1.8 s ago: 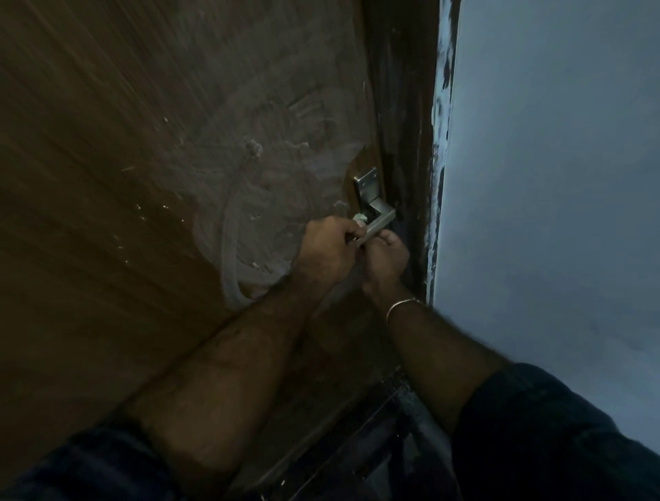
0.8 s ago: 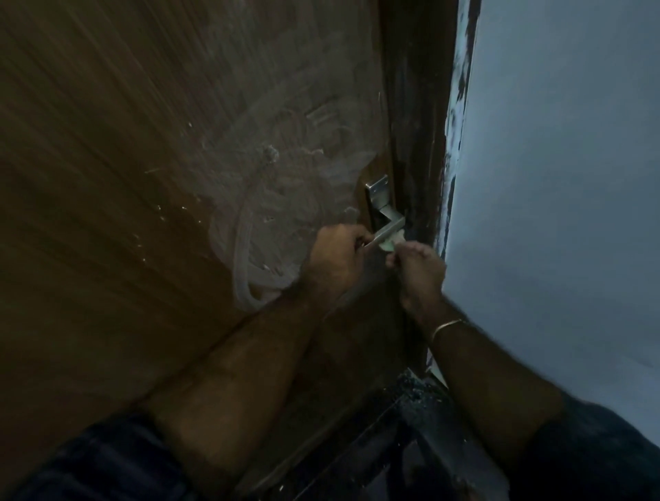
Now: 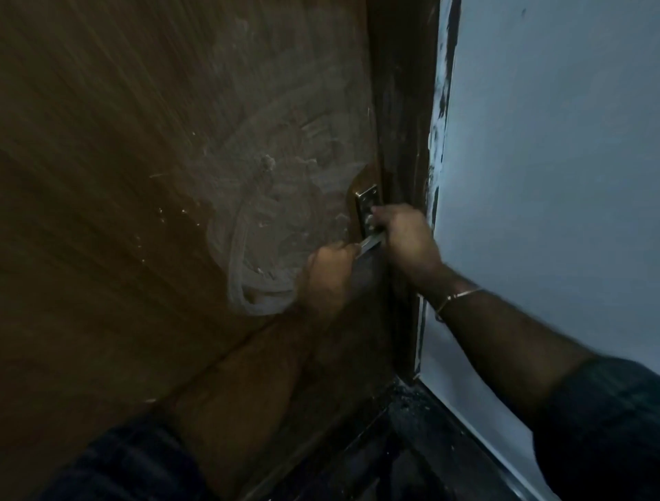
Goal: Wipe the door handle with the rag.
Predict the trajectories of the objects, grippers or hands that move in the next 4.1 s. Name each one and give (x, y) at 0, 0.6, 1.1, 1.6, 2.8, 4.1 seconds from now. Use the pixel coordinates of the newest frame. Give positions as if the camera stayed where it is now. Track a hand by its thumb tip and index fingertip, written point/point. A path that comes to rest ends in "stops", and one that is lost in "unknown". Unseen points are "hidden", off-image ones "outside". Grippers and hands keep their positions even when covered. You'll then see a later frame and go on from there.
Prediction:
small light green rag: (373, 215) (382, 253) (387, 212) (377, 248) (358, 265) (341, 258)
left hand: (358, 263)/(358, 242) (355, 263)/(359, 254) (349, 252)/(355, 246) (344, 250)/(352, 240) (348, 258)/(353, 254) (336, 267)/(333, 248)
right hand: (379, 231)/(369, 218) (381, 265)/(386, 253) (386, 231)/(390, 220) (377, 253)/(378, 244) (353, 269)/(358, 256) (352, 271)/(339, 264)

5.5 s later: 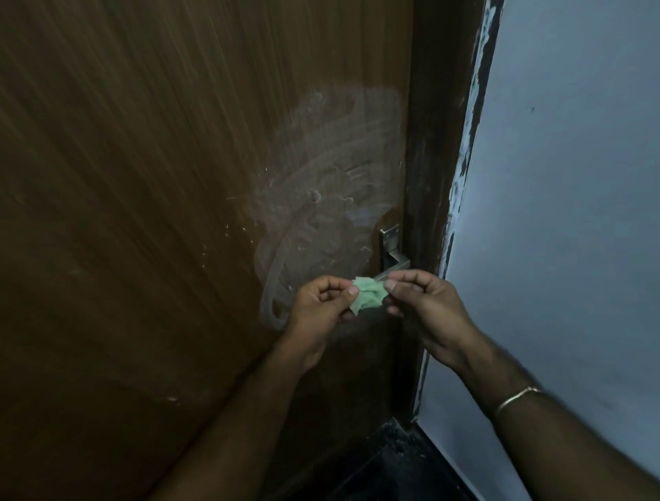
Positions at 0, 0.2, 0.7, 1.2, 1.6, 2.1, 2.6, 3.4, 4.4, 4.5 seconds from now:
small light green rag: (368, 294) (367, 287) (373, 282) (382, 308) (395, 301) (392, 302) (394, 305) (395, 226) (398, 242) (406, 247)
left hand: (354, 292)/(355, 289) (348, 282)/(352, 277) (345, 261)/(349, 259) (377, 260)/(374, 250) (391, 302)/(390, 276) (379, 297)/(376, 287) (382, 292)/(374, 287) (365, 290)/(358, 281) (366, 279)/(371, 280) (366, 280)/(370, 281)
right hand: (388, 287)/(384, 279) (393, 282)/(392, 268) (422, 282)/(418, 266) (377, 322)/(374, 311) (395, 310)/(392, 279) (397, 298)/(395, 292) (388, 305)/(373, 302) (405, 233)/(401, 221) (410, 253)/(404, 239) (415, 263)/(413, 249)

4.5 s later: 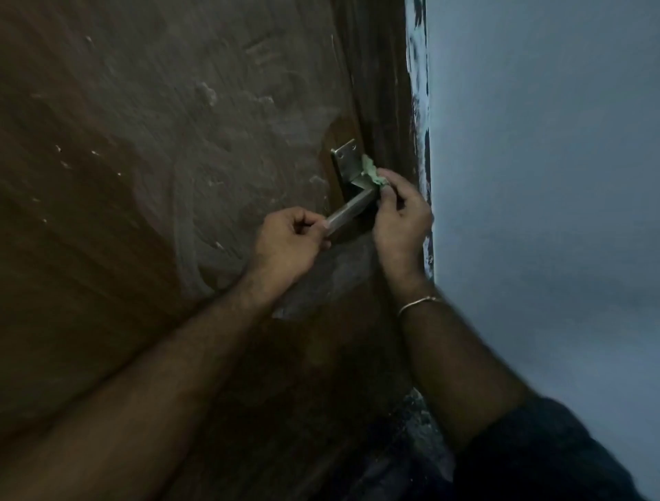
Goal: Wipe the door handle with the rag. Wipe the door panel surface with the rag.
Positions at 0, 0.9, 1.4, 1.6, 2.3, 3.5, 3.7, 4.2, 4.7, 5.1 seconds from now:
small light green rag: (371, 171) (321, 223) (332, 254) (321, 252) (326, 194) (319, 129) (329, 107) (334, 93) (335, 118) (341, 107)
left hand: (324, 222)/(329, 222) (308, 251)/(325, 229) (318, 260)/(323, 242) (304, 249)/(312, 236) (279, 272)/(281, 247) (285, 153)/(269, 87) (252, 120)/(219, 20) (202, 65)/outside (190, 68)/outside (197, 76)/outside
right hand: (387, 190)/(381, 172) (322, 233)/(323, 223) (337, 259)/(329, 247) (320, 260)/(309, 250) (331, 198)/(321, 181) (327, 137)/(327, 123) (334, 122)/(335, 108) (340, 106)/(337, 92) (327, 134)/(340, 105) (315, 132)/(348, 95)

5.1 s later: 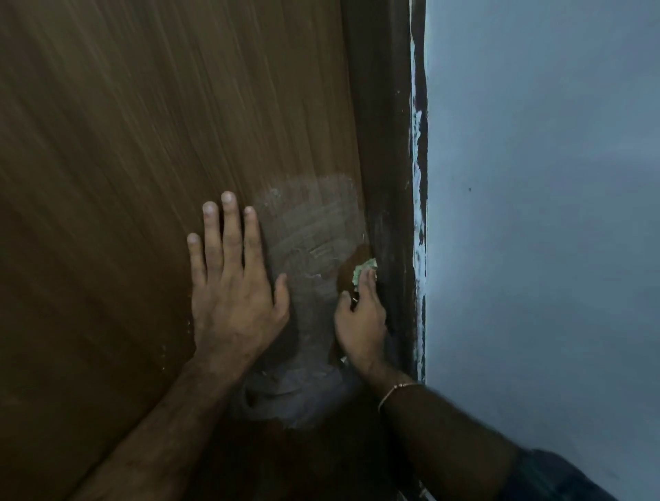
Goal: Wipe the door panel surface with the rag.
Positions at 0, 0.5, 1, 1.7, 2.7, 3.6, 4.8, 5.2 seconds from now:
small light green rag: (364, 273) (359, 230) (357, 222) (354, 215) (350, 181) (315, 167) (291, 207) (288, 192)
left hand: (283, 276)/(242, 209) (283, 273)/(244, 207) (282, 274)/(243, 209) (278, 272)/(238, 209) (280, 272)/(239, 208) (275, 274)/(238, 206) (260, 283)/(235, 210) (243, 292)/(221, 219)
right hand: (344, 289)/(369, 263) (339, 254)/(361, 222) (336, 250)/(359, 218) (331, 234)/(357, 204) (331, 204)/(353, 172) (302, 208)/(313, 164) (294, 252)/(290, 200) (282, 245)/(281, 189)

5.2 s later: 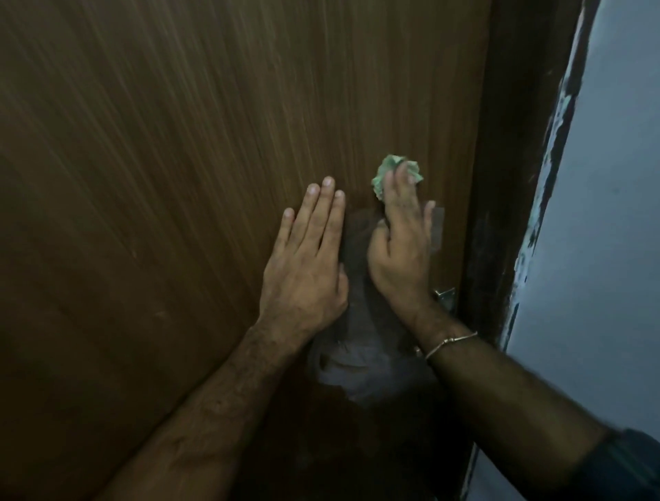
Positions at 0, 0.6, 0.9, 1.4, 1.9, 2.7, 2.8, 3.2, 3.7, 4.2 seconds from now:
small light green rag: (396, 177) (342, 214) (337, 219) (307, 228) (326, 240) (399, 223) (435, 203) (424, 239) (430, 254) (430, 252)
left hand: (339, 266)/(333, 195) (286, 249)/(294, 194) (280, 240)/(279, 194) (284, 238)/(281, 190) (285, 241)/(281, 193) (303, 236)/(293, 186) (303, 236)/(293, 186) (300, 239)/(294, 187) (298, 241)/(301, 193) (300, 235)/(303, 189)
right hand: (380, 229)/(390, 174) (344, 256)/(339, 208) (318, 271)/(332, 219) (280, 291)/(293, 234) (301, 292)/(323, 239) (361, 263)/(396, 219) (392, 235)/(432, 201) (388, 271)/(420, 233) (412, 274)/(430, 245) (429, 255)/(434, 244)

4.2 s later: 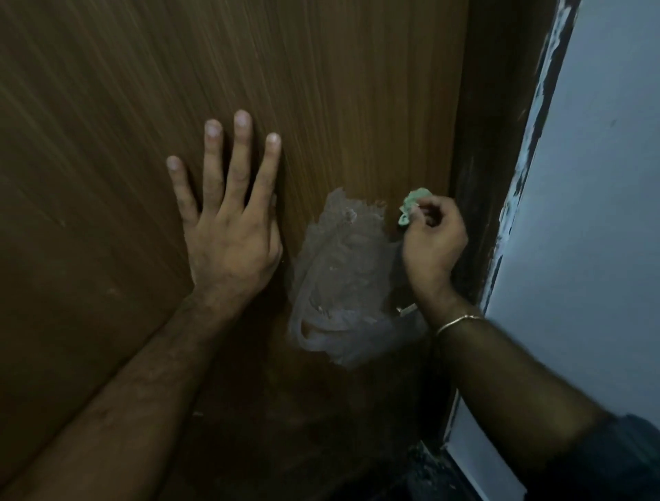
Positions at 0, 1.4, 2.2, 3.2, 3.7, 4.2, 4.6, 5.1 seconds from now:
small light green rag: (415, 206) (320, 207) (332, 216) (291, 248) (281, 231) (361, 230) (410, 228) (356, 267)
left hand: (268, 190)/(265, 133) (267, 196)/(263, 138) (262, 203)/(262, 144) (265, 237)/(268, 178) (265, 229)/(264, 176) (255, 233)/(262, 177) (264, 241)/(267, 180) (359, 283)/(354, 263)
right hand: (414, 208)/(419, 196) (323, 218)/(319, 205) (349, 223)/(336, 210) (302, 250)/(294, 244) (293, 240)/(281, 233) (365, 236)/(364, 224) (410, 229)/(414, 217) (371, 271)/(356, 253)

